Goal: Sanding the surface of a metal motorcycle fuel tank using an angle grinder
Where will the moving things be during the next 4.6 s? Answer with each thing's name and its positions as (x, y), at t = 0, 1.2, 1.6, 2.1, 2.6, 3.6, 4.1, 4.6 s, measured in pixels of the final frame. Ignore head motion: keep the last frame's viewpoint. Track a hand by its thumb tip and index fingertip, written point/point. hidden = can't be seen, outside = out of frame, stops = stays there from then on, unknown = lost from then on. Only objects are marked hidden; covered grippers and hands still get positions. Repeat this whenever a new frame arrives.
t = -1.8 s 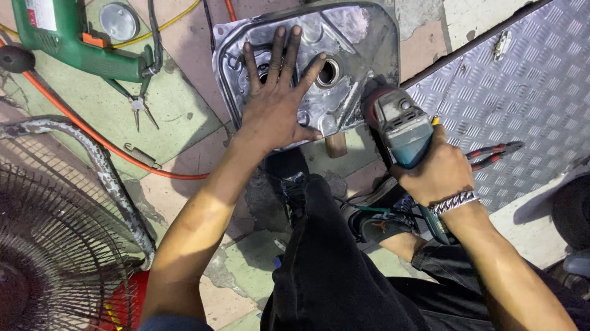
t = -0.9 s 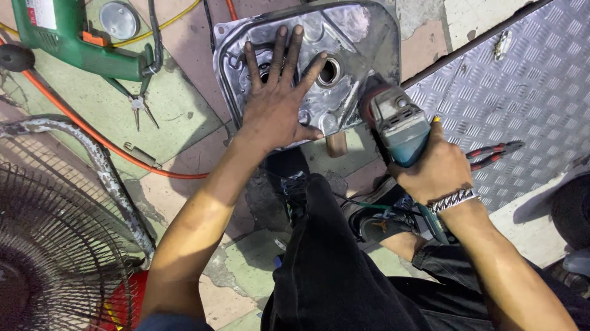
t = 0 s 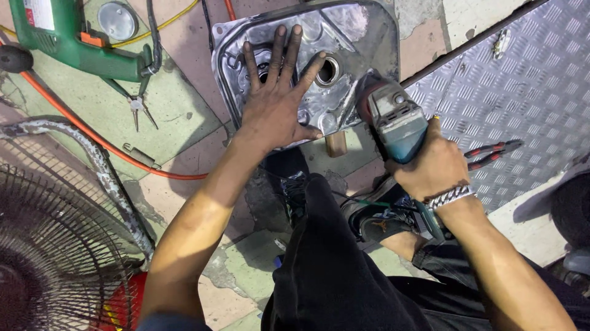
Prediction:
teal and silver angle grinder: (398, 127) (398, 131) (396, 135) (400, 133) (397, 136) (393, 140) stops
right hand: (397, 162)/(438, 123) (397, 167)/(445, 121) (396, 172)/(427, 136) (399, 167)/(437, 131) (397, 172)/(438, 126) (389, 177)/(416, 136) (388, 176)/(420, 135) (386, 176)/(414, 140)

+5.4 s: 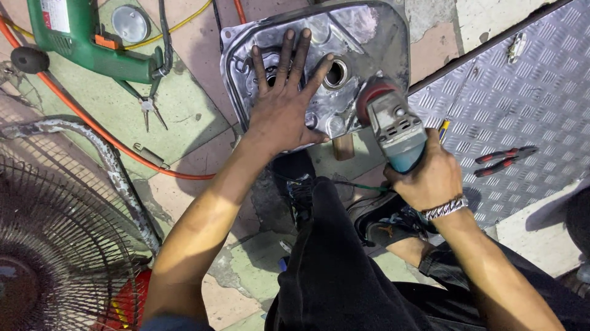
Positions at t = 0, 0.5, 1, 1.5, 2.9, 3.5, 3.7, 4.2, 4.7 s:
teal and silver angle grinder: (399, 134) (398, 132) (399, 128) (387, 123) (394, 133) (386, 133) (392, 130) (397, 137) (393, 148)
right hand: (393, 169)/(423, 135) (395, 168)/(425, 133) (396, 165)/(429, 128) (388, 155)/(415, 124) (391, 169)/(419, 132) (384, 169)/(414, 131) (386, 166)/(417, 128) (393, 171)/(419, 137) (398, 182)/(419, 144)

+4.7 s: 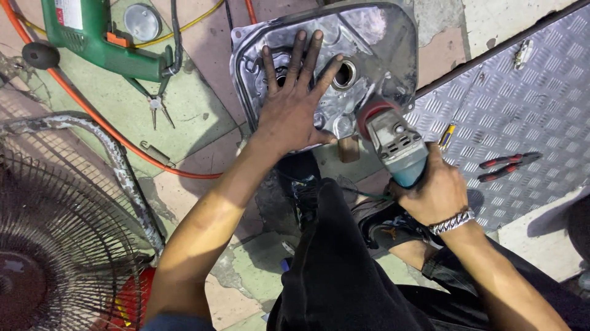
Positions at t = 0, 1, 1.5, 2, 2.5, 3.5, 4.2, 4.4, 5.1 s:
teal and silver angle grinder: (400, 150) (400, 143) (397, 151) (393, 154) (401, 156) (388, 172) (403, 159) stops
right hand: (404, 184)/(427, 146) (401, 180)/(426, 142) (398, 187)/(425, 149) (396, 189)/(421, 154) (394, 190)/(424, 158) (395, 216)/(420, 170) (393, 200)/(426, 159) (393, 196)/(428, 159) (390, 196)/(429, 162)

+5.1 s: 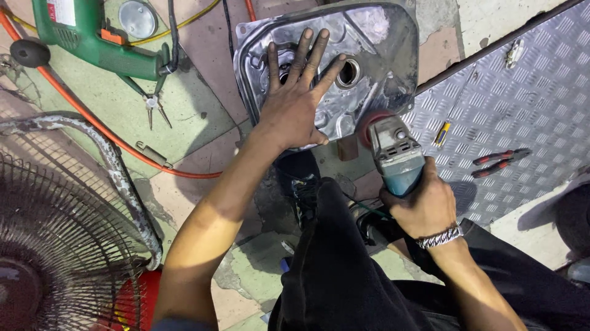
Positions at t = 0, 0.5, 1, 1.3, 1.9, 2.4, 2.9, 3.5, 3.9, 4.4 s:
teal and silver angle grinder: (398, 156) (414, 148) (407, 149) (408, 148) (404, 148) (404, 149) (398, 159) (422, 143) (431, 134) (438, 151)
left hand: (321, 144)/(342, 54) (328, 144)/(342, 53) (329, 145)/(342, 53) (330, 144)/(343, 53) (329, 143)/(343, 53) (329, 143)/(342, 52) (329, 142)/(342, 51) (342, 128)/(340, 45) stops
right hand: (388, 194)/(426, 159) (399, 183)/(432, 160) (394, 184)/(435, 153) (395, 184)/(437, 149) (393, 186)/(431, 151) (394, 186)/(435, 152) (394, 197)/(431, 159) (405, 180)/(434, 153) (416, 164)/(447, 142) (420, 185)/(450, 156)

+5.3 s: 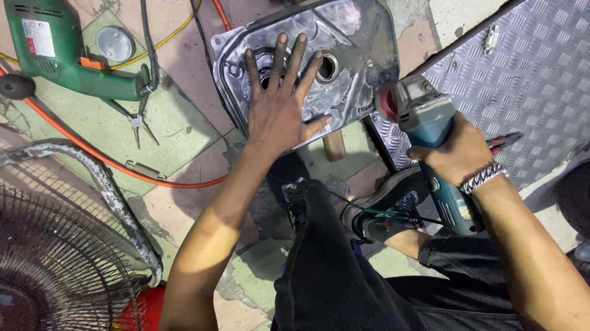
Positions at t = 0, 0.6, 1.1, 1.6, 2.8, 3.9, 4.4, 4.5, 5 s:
teal and silver angle grinder: (427, 121) (423, 116) (421, 115) (420, 113) (422, 113) (413, 108) (413, 110) (411, 111) (402, 118)
left hand: (333, 118)/(321, 52) (332, 119)/(320, 53) (332, 118)/(319, 53) (332, 118)/(319, 54) (330, 118)/(317, 52) (330, 117)/(316, 52) (330, 117)/(315, 50) (330, 116)/(315, 50) (327, 108)/(315, 49)
right hand: (413, 155)/(440, 126) (413, 151)/(439, 122) (412, 150)/(443, 125) (412, 148)/(445, 124) (411, 148)/(445, 117) (410, 144)/(447, 108) (411, 145)/(446, 118) (408, 147)/(444, 118) (404, 151)/(435, 114)

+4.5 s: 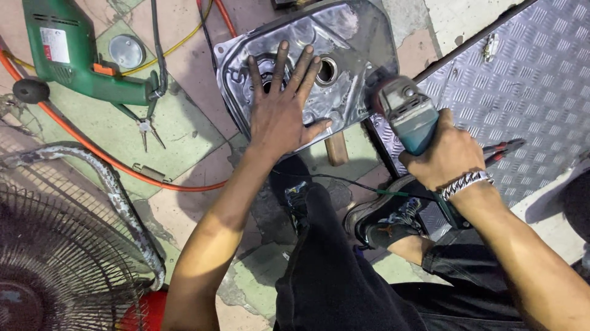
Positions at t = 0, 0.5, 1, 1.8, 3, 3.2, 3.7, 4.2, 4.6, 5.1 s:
teal and silver angle grinder: (411, 119) (403, 125) (403, 125) (399, 131) (400, 136) (404, 136) (404, 131) (404, 130) (403, 121) (433, 137)
right hand: (409, 153)/(444, 125) (405, 157)/(436, 121) (404, 161)/(441, 122) (405, 166)/(433, 125) (401, 171)/(443, 121) (404, 168)/(440, 126) (405, 165)/(435, 128) (403, 164)/(438, 129) (403, 154)/(433, 127) (419, 168)/(441, 144)

